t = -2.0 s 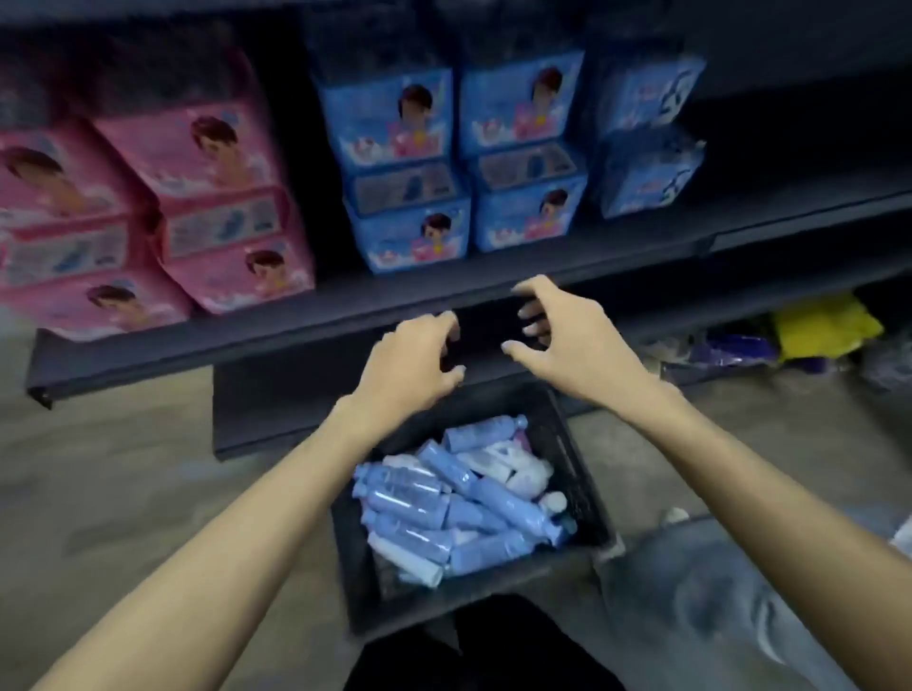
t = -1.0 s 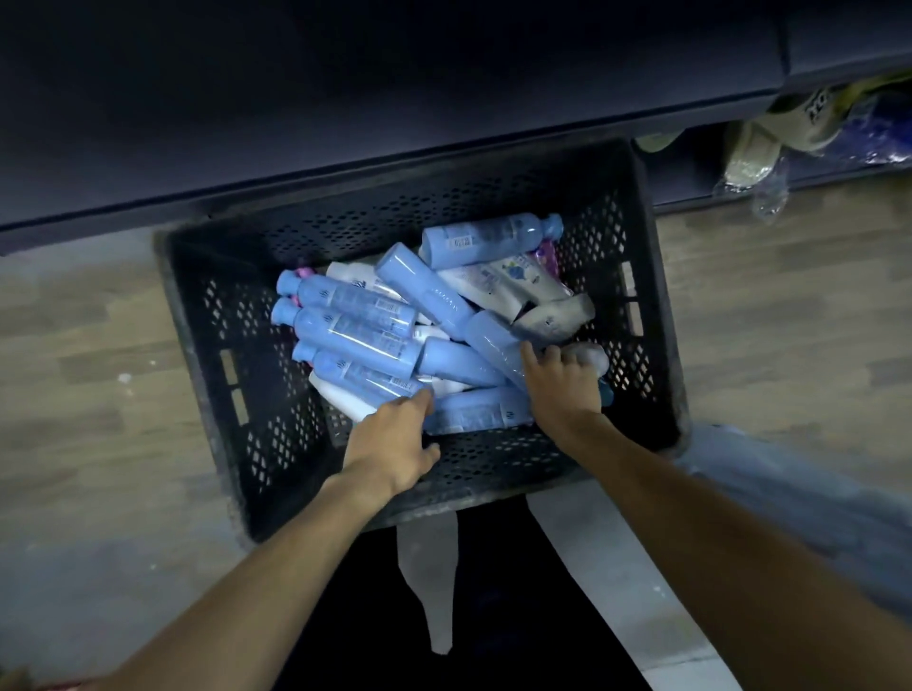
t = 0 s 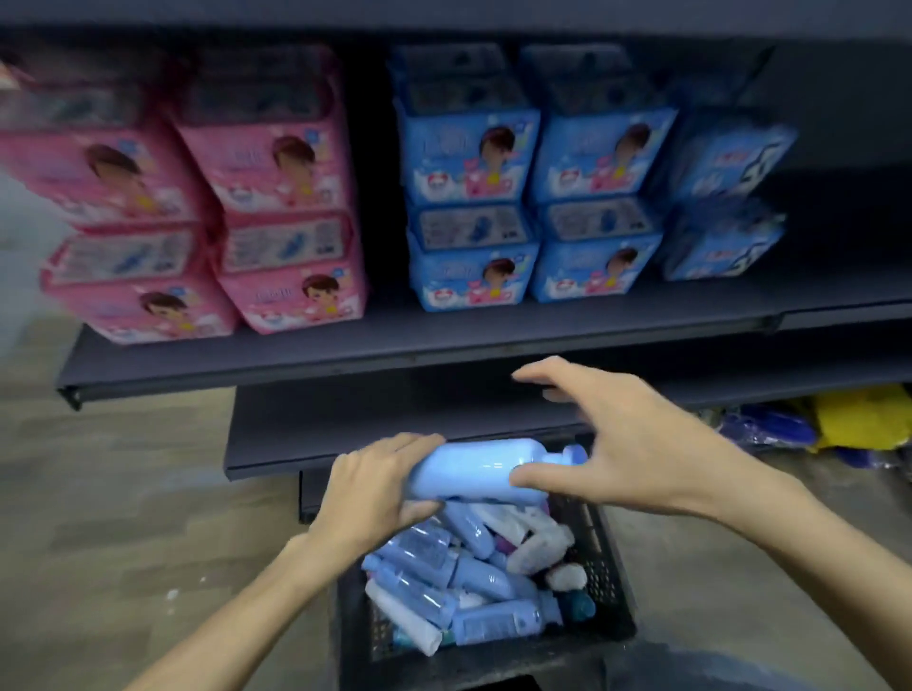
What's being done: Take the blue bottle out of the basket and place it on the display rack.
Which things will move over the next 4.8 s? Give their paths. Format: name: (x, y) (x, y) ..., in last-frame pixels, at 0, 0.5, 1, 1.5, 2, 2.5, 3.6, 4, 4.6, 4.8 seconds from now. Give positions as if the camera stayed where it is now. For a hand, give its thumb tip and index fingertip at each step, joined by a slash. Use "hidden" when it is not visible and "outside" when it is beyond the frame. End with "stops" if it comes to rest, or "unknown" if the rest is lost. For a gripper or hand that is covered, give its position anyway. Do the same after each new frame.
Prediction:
light blue shampoo bottle: (492, 470) (410, 231) hidden hidden outside outside outside stops
left hand: (445, 511)/(442, 441) (419, 374)/(390, 270) outside outside outside outside outside outside (483, 463)/(474, 425) (458, 515)/(455, 487)
right hand: (516, 481)/(509, 381) (418, 273)/(432, 108) unknown

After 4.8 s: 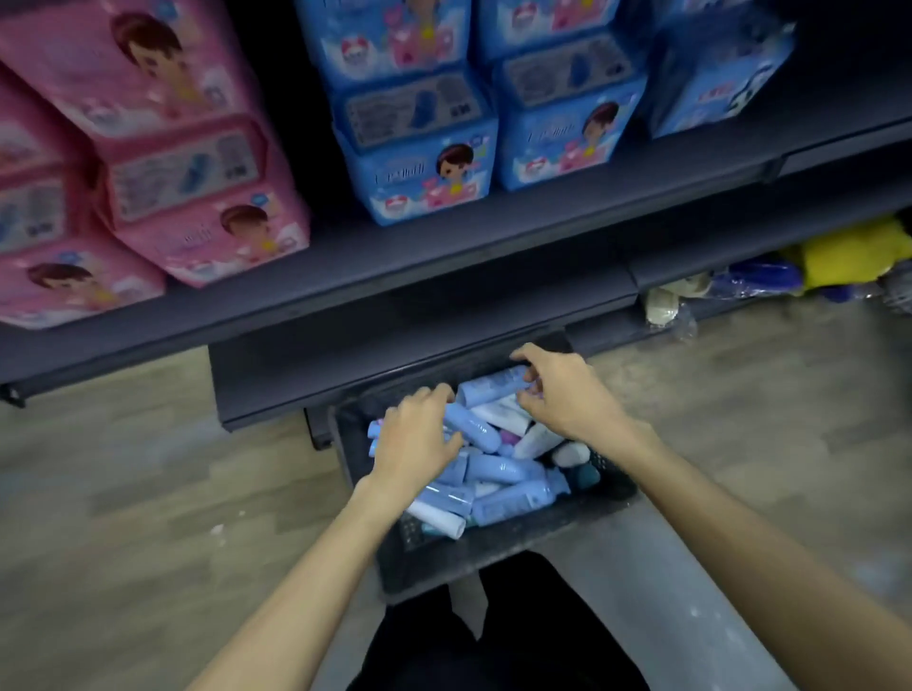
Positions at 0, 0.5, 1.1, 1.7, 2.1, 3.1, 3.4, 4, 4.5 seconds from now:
light blue shampoo bottle: (452, 467) (452, 467) (452, 467) (360, 469) (345, 472) (89, 522) hidden hidden hidden
left hand: (456, 433)/(449, 406) (430, 504)/(421, 478) (421, 521)/(409, 503) (433, 521)/(421, 512) (429, 533)/(418, 519) (399, 413)/(365, 355) (303, 325)/(239, 231) unknown
right hand: (521, 396)/(512, 361) (488, 450)/(484, 425) (424, 474)/(422, 447) (408, 459)/(410, 437) (397, 477)/(406, 453) (312, 351)/(313, 239) (36, 218)/outside unknown

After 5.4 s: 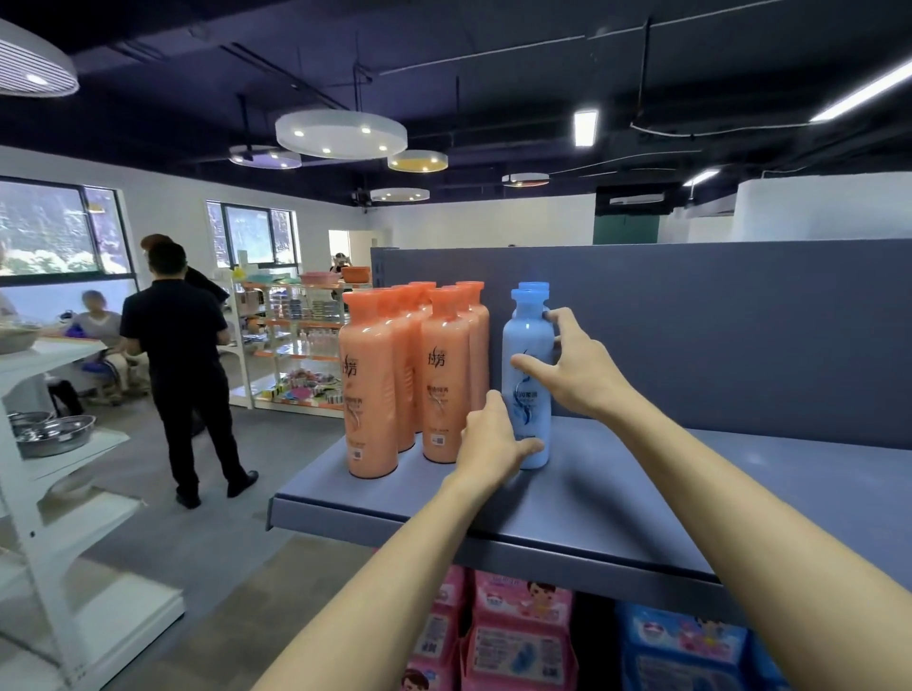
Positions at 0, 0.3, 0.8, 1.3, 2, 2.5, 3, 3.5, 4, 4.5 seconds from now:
left hand: (540, 441)/(507, 419) (539, 426)/(508, 407) (539, 419)/(510, 399) (538, 421)/(510, 401) (534, 437)/(515, 407) (554, 451)/(532, 407) (687, 609)/(666, 554) outside outside outside
right hand: (515, 357)/(539, 320) (515, 351)/(539, 315) (515, 348)/(538, 311) (516, 348)/(539, 314) (545, 375)/(572, 349) (569, 389)/(586, 354) (700, 577)/(701, 519) outside outside outside

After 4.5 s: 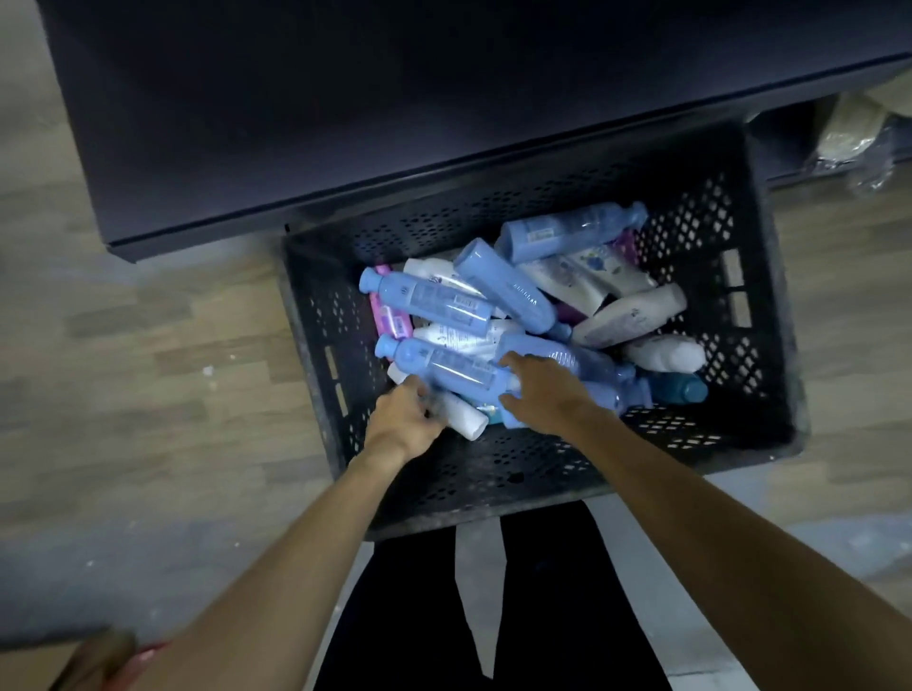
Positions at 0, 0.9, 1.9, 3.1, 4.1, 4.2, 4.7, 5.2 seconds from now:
left hand: (442, 413)/(431, 399) (431, 449)/(429, 434) (301, 374)/(118, 131) unknown
right hand: (500, 393)/(502, 359) (420, 376)/(424, 342) unknown

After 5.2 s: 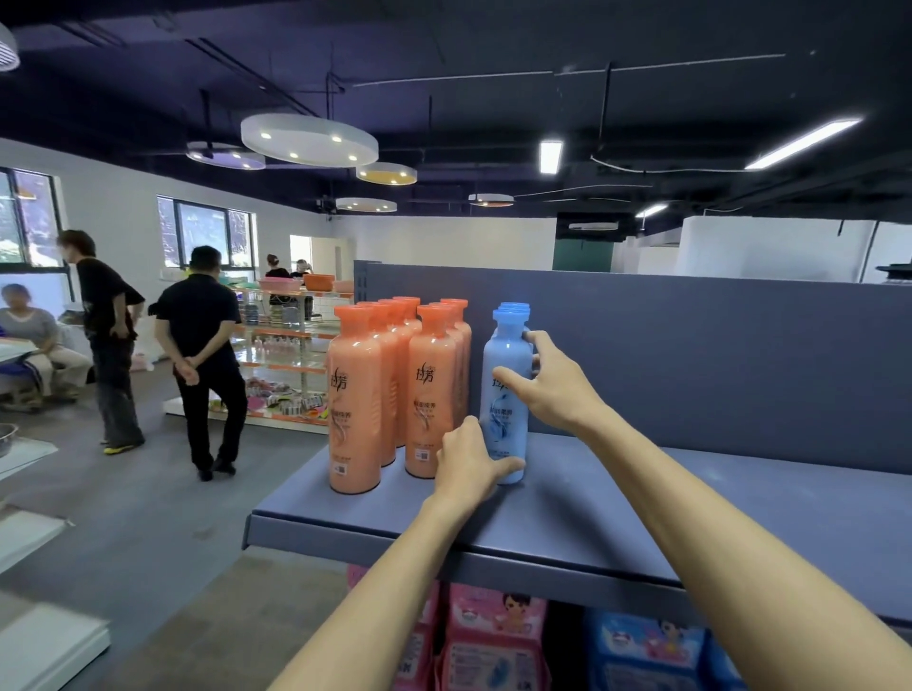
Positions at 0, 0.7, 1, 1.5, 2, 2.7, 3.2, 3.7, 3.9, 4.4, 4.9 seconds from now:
left hand: (525, 459)/(486, 440) (538, 481)/(503, 440) (535, 505)/(509, 458) outside outside outside outside outside outside outside outside
right hand: (498, 368)/(518, 335) (531, 431)/(546, 378) (536, 448)/(542, 397) outside/(592, 638) outside outside outside outside outside outside outside

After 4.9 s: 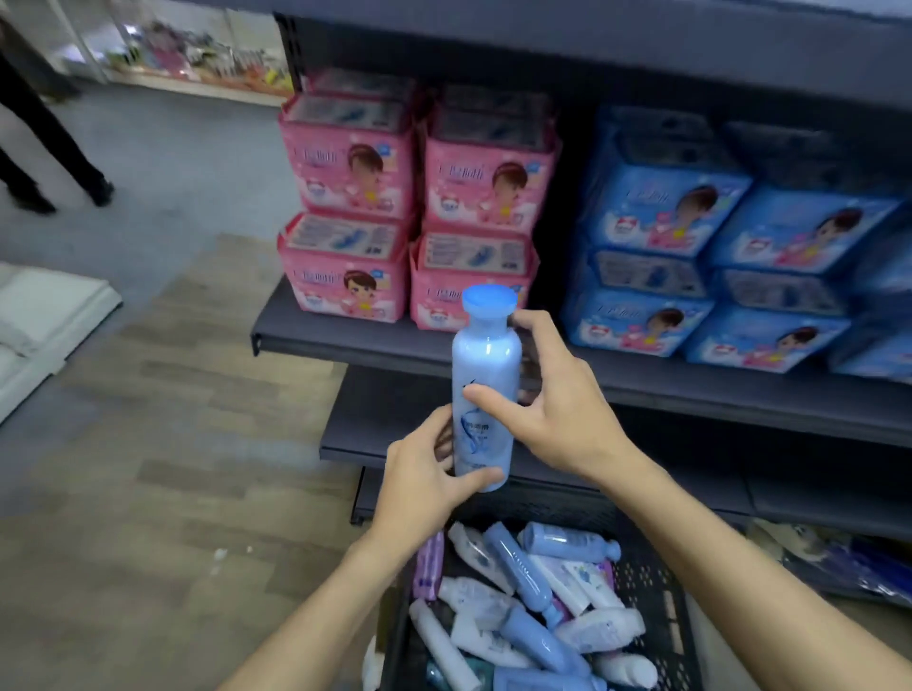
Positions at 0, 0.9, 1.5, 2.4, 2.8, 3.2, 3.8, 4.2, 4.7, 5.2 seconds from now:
light blue shampoo bottle: (486, 388) hidden outside outside outside outside outside hidden hidden hidden
left hand: (505, 471)/(480, 414) outside outside outside outside outside (689, 486)/(668, 443) (554, 604)/(545, 571) (526, 621)/(527, 590) (512, 641)/(537, 613)

